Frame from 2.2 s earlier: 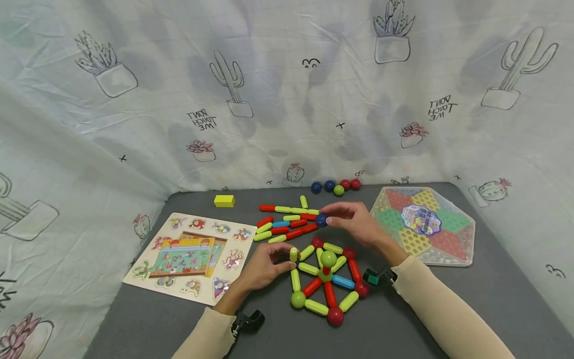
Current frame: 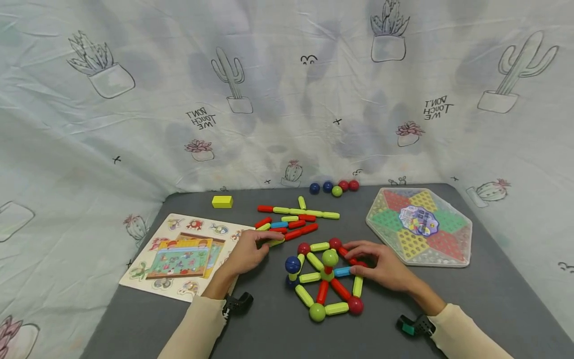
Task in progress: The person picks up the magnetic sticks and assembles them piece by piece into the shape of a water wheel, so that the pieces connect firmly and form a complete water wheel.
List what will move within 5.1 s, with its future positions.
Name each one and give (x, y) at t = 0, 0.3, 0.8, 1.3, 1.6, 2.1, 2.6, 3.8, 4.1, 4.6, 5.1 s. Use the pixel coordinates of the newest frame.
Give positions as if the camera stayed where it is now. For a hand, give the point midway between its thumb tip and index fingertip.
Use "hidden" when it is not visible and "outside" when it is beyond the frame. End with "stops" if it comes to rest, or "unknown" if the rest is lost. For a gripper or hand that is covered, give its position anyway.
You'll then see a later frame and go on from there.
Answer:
magnetic stick-and-ball wheel: (326, 278) (326, 279) (326, 279) (326, 279) (326, 278) (326, 278) (335, 277) (336, 276) (335, 277) (336, 280) (338, 282)
blue magnetic ball: (292, 264) (292, 264) (292, 264) (294, 262) (294, 260) (292, 264) (305, 273) (306, 277) (306, 277) (308, 283) (311, 288)
lime green magnetic stick: (275, 241) (277, 253) (287, 233) (312, 254) (312, 258) (311, 260) (322, 262) (321, 264) (321, 264) (322, 269) (324, 273)
red magnetic stick: (293, 234) (293, 234) (293, 234) (293, 234) (293, 234) (293, 234) (293, 234) (286, 246) (300, 242) (302, 253) (302, 257)
left hand: (274, 244) (277, 254) (287, 236) (311, 256) (313, 261) (297, 273) (300, 287) (287, 248) (298, 247) (303, 256) (303, 262)
right hand: (347, 266) (347, 266) (347, 266) (329, 262) (326, 257) (329, 263) (338, 270) (341, 268) (340, 269) (341, 268) (343, 255)

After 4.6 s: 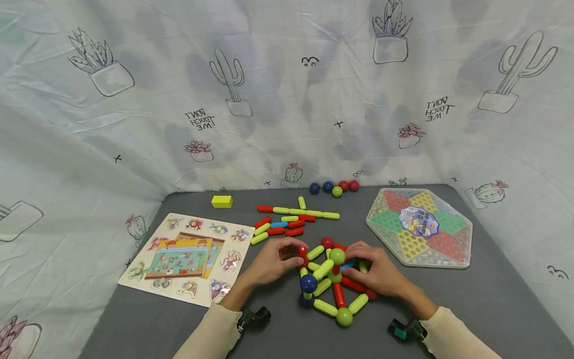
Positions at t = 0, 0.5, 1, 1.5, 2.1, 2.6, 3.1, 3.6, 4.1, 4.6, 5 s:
lime green magnetic ball: (337, 191) (337, 191) (337, 191) (337, 191) (337, 191) (337, 191) (336, 191) (334, 193) (302, 244) stops
left hand: (303, 257) (303, 262) (305, 264) (298, 253) (294, 234) (302, 265) (302, 264) (303, 262) (302, 262) (302, 262) (290, 241)
right hand: (341, 269) (343, 255) (340, 253) (340, 253) (342, 250) (345, 200) (336, 189) (332, 192) (301, 241) (334, 237) (346, 249)

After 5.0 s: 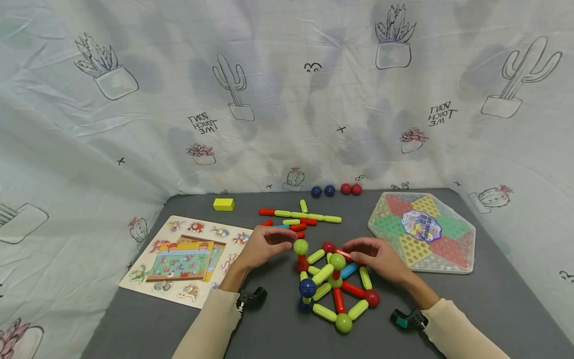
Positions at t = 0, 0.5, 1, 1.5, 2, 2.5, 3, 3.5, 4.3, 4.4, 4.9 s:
blue magnetic ball: (307, 287) (307, 287) (307, 287) (307, 287) (307, 287) (307, 286) (322, 288) stops
lime green magnetic stick: (323, 274) (323, 274) (323, 274) (323, 274) (323, 274) (323, 273) (333, 271) stops
red magnetic stick: (300, 234) (295, 237) (288, 254) (304, 265) (303, 263) (303, 265) (311, 268) stops
lime green magnetic stick: (260, 242) (260, 242) (260, 242) (260, 242) (260, 242) (260, 242) (260, 242) (264, 242) (291, 229) (303, 226) (327, 252)
left hand: (291, 244) (295, 242) (285, 247) (302, 259) (295, 255) (299, 268) (302, 271) (261, 246) (290, 229) (302, 226) (325, 253)
right hand: (347, 253) (348, 253) (348, 254) (348, 254) (345, 258) (331, 283) (337, 277) (338, 274) stops

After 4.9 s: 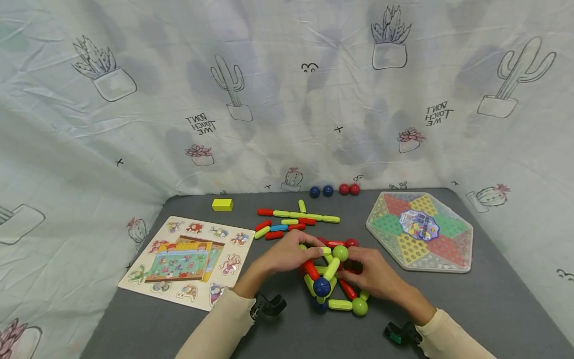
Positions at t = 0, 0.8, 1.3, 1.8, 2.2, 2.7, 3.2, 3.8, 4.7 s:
blue magnetic ball: (322, 287) (326, 285) (348, 295) (344, 298) stops
lime green magnetic stick: (332, 269) (334, 266) (344, 272) (340, 276) stops
lime green magnetic ball: (302, 249) (303, 252) (308, 271) (304, 275) stops
red magnetic stick: (311, 269) (313, 267) (327, 282) (323, 287) stops
lime green magnetic stick: (325, 251) (321, 251) (325, 262) (322, 265) stops
red magnetic stick: (274, 235) (274, 235) (274, 235) (275, 235) (280, 239) (304, 244) stops
red magnetic ball: (354, 189) (354, 189) (354, 189) (354, 189) (354, 189) (354, 189) (354, 189) (353, 190) (336, 202)
left hand: (323, 252) (303, 249) (302, 278) (275, 238) (282, 240) (303, 247) (308, 254) stops
right hand: (333, 272) (336, 270) (344, 267) (346, 259) (346, 253) (345, 253) (347, 250) (356, 184) (333, 202)

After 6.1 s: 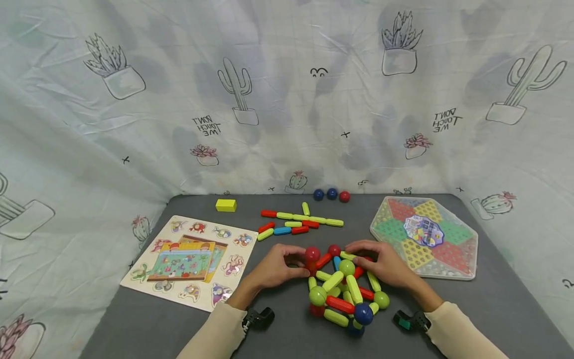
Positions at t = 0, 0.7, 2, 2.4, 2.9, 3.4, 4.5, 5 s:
magnetic stick-and-ball wheel: (345, 287) (344, 289) (344, 289) (344, 289) (344, 289) (342, 289) (339, 279) (336, 278)
blue magnetic ball: (363, 314) (367, 314) (367, 314) (367, 314) (367, 314) (363, 315) (377, 286) (375, 282)
lime green magnetic stick: (354, 289) (355, 290) (355, 290) (355, 290) (355, 290) (352, 290) (358, 272) (355, 270)
lime green magnetic ball: (317, 296) (320, 302) (320, 302) (320, 302) (320, 302) (316, 298) (338, 301) (338, 302)
red magnetic stick: (340, 305) (344, 308) (344, 308) (344, 308) (344, 308) (339, 306) (358, 294) (358, 292)
red magnetic ball: (312, 255) (310, 258) (310, 258) (310, 258) (310, 258) (308, 257) (305, 270) (302, 273)
lime green magnetic stick: (265, 234) (271, 240) (316, 281) (314, 278) (313, 278) (312, 276) (321, 285) (320, 288)
left hand: (308, 267) (265, 241) (316, 278) (314, 275) (300, 267) (305, 274) (284, 239) (284, 241)
right hand: (349, 257) (343, 258) (343, 259) (343, 259) (350, 255) (349, 327) (352, 252) (347, 249)

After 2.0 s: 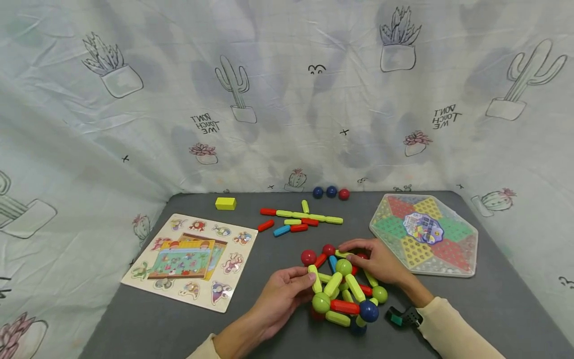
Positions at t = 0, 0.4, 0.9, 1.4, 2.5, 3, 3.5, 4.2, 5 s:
magnetic stick-and-ball wheel: (343, 287) (343, 287) (343, 287) (341, 286) (338, 277) stops
blue magnetic ball: (369, 311) (369, 311) (369, 311) (361, 312) (376, 284) stops
lime green magnetic stick: (355, 288) (355, 288) (355, 288) (351, 287) (357, 270) stops
lime green magnetic ball: (321, 302) (321, 302) (321, 302) (315, 296) (337, 299) stops
red magnetic stick: (344, 307) (344, 307) (344, 307) (338, 304) (356, 292) stops
red magnetic ball: (309, 257) (309, 257) (309, 257) (307, 255) (304, 268) (302, 271) stops
light blue magnetic stick: (282, 230) (282, 230) (282, 230) (282, 230) hidden (284, 239) (286, 236) (316, 261) (319, 265)
left hand: (314, 276) (313, 272) (299, 265) (304, 272) (283, 237) (283, 239) (286, 238) (317, 258) (300, 280)
right hand: (342, 257) (342, 257) (349, 253) (348, 325) (351, 249) (346, 247) stops

